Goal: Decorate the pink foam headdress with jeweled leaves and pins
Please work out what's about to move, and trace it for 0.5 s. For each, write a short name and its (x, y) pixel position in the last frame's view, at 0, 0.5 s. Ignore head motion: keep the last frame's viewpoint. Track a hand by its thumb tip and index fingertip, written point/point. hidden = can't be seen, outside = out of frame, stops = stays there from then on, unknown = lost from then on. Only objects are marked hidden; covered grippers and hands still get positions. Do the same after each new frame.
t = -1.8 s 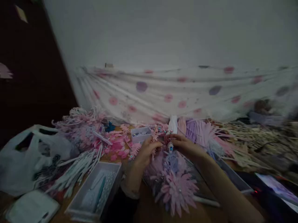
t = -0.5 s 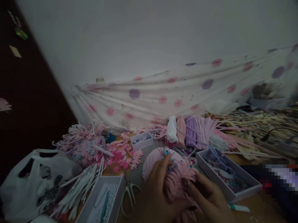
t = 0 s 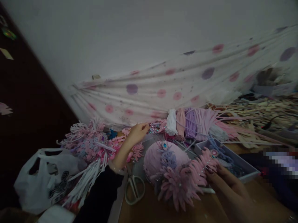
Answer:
pink jeweled leaf: (203, 167) (212, 171)
right hand: (206, 169)/(201, 164) (215, 174)/(210, 168)

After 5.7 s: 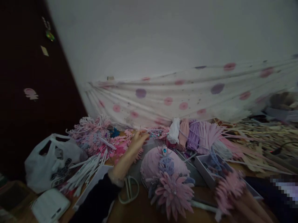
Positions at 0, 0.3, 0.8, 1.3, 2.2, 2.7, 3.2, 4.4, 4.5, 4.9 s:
pink jeweled leaf: (230, 190) (215, 153) (172, 138) (177, 134) (176, 143) (174, 144) (175, 143) stops
thin metal pin: hidden hidden (159, 144) (160, 143) (161, 144) (162, 139) (163, 139) (158, 135) (158, 135) (161, 148)
left hand: (152, 134)/(149, 133) (159, 151)/(156, 145) (161, 144)/(162, 143) (161, 145)/(161, 141) (162, 147)/(161, 146) (162, 144)/(161, 144) (164, 147)/(163, 141) (160, 136)/(157, 133) (161, 135)/(157, 134) (167, 154)/(164, 148)
right hand: (224, 187)/(222, 176) (202, 156)/(206, 154) (162, 148)/(163, 145) (167, 146)/(168, 144) (164, 149)/(168, 152) (164, 150)/(167, 152) (164, 147)/(168, 151) (165, 150)/(172, 154) unknown

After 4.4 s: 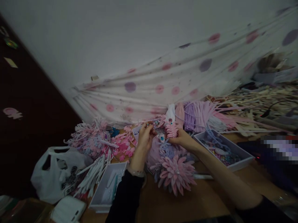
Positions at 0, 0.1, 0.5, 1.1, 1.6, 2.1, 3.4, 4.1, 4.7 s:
pink jeweled leaf: (171, 129) (172, 129) (173, 129) (173, 129) (175, 129) (175, 129) (174, 129) (176, 131) (177, 132)
thin metal pin: (153, 126) (153, 125) (159, 137) (156, 140) (153, 140) (156, 142) (157, 142) stops
left hand: (156, 125)/(152, 124) (156, 125)/(152, 125) (165, 141)/(161, 136) (162, 146)/(161, 141) (159, 146)/(159, 142) (159, 145)/(159, 141) (159, 144)/(159, 141) (158, 146)/(157, 149) (158, 145)/(159, 146)

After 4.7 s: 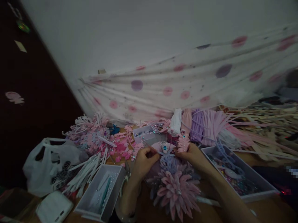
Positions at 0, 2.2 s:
thin metal pin: (158, 152) (156, 141)
left hand: (160, 154)/(160, 154) (163, 146)/(163, 155)
right hand: (173, 152)/(178, 152) (170, 145)/(170, 145)

